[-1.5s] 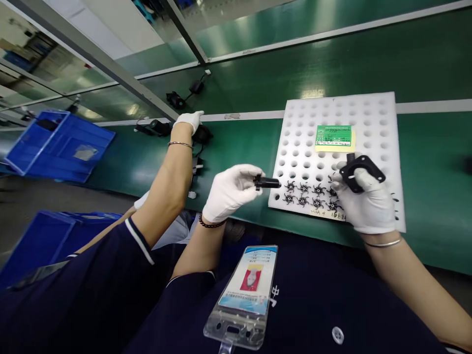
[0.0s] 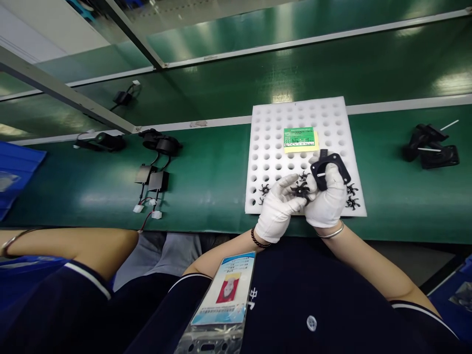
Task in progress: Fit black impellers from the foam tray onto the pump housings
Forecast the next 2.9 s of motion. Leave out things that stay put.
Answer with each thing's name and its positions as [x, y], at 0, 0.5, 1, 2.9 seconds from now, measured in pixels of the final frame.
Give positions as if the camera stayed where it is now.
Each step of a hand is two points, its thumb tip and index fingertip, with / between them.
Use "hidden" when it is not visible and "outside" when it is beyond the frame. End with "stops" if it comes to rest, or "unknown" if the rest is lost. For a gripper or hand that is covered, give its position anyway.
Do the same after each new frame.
black pump housing cover with shaft: hidden [335, 173] [336, 185] [334, 171]
left hand: [308, 198]/[295, 176] [298, 193]/[300, 179] [297, 193]/[298, 185] [187, 154]/[163, 143]

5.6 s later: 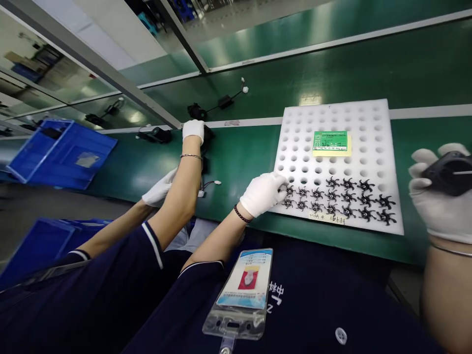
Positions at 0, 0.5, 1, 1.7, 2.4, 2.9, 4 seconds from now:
black pump housing cover with shaft: [450, 174] [399, 174] [398, 169] [389, 172] [373, 199] [374, 201] [384, 168]
black impeller rotor: [288, 190] [289, 188] [343, 198] [320, 191] [334, 192] [335, 191] hidden
left hand: [282, 190]/[284, 186] [278, 186]/[279, 189] [341, 214]/[327, 187] [333, 196]/[329, 187] [334, 199]/[341, 182] [332, 196]/[342, 182] [240, 129]/[225, 122]
right hand: [466, 164]/[448, 158] [411, 162]/[400, 160] [434, 152]/[385, 161] [401, 157]/[383, 158] [344, 207]/[370, 175] [347, 210]/[375, 176] [403, 151]/[375, 152]

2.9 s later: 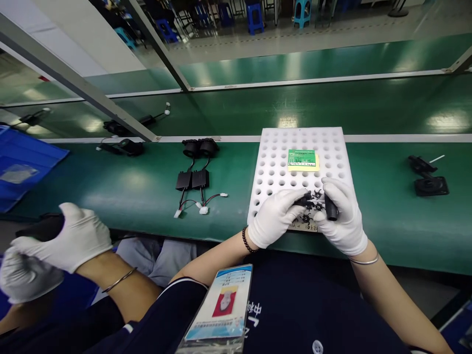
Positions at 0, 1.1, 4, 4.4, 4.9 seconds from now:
black pump housing cover with shaft: [331, 206] [340, 179] hidden hidden hidden
black pump housing cover with shaft: [421, 165] hidden [354, 194] [349, 191] [333, 179]
black impeller rotor: [265, 214] [265, 214] [265, 213] [262, 212] [305, 211]
black pump body with cable: [209, 148] [204, 141] [173, 124] stops
left hand: [302, 205]/[310, 192] [220, 145]/[204, 137] [263, 216]/[261, 213] [256, 213]/[256, 210] [309, 221]/[298, 204]
right hand: [314, 215]/[328, 185] [351, 166]/[333, 167] [345, 192]/[342, 175] [358, 180]/[332, 175] [352, 170]/[323, 176]

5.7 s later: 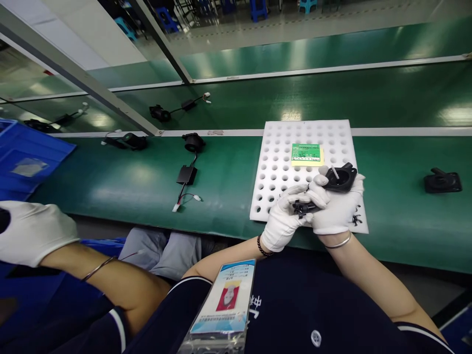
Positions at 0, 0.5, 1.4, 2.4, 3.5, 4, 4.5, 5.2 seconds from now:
black pump housing cover with shaft: [340, 177] [323, 200] [313, 192] [241, 151] hidden hidden hidden hidden
black pump housing cover with shaft: [442, 182] [442, 182] [442, 182] [442, 182] [442, 182] [433, 177] [426, 182] [354, 189]
black impeller rotor: [304, 207] [294, 201] hidden hidden hidden hidden hidden hidden
black pump body with cable: [193, 143] [193, 143] [193, 143] [197, 158] hidden hidden [161, 115] [161, 115]
left hand: [316, 219]/[307, 202] [297, 201]/[302, 191] [307, 218]/[305, 177] [215, 170]/[209, 144] unknown
right hand: [369, 166]/[330, 170] [314, 212]/[313, 180] [327, 172]/[306, 176] [238, 146]/[240, 140] outside [412, 180]/[435, 172] [381, 204]/[379, 198] [368, 179]/[350, 174]

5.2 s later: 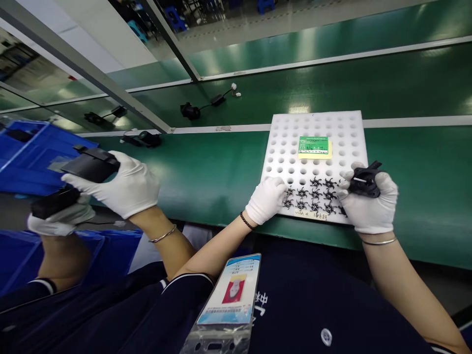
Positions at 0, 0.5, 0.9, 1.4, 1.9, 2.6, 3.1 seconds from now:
black pump housing cover with shaft: [365, 181] [364, 176] [387, 170] [378, 169] [362, 171] [352, 201] [337, 192]
black impeller rotor: [288, 192] [297, 182] [333, 194] [329, 195] [325, 198] [317, 195] hidden
left hand: [283, 192]/[283, 194] [286, 181]/[287, 181] [334, 210]/[326, 181] [330, 203]/[320, 187] [329, 206]/[326, 189] [316, 202]/[321, 190] [330, 206]/[322, 168]
right hand: [380, 170]/[361, 165] [381, 168]/[359, 160] [427, 160]/[386, 145] [419, 152]/[378, 150] [397, 158]/[358, 155] [320, 209]/[348, 170] [348, 186]/[328, 174]

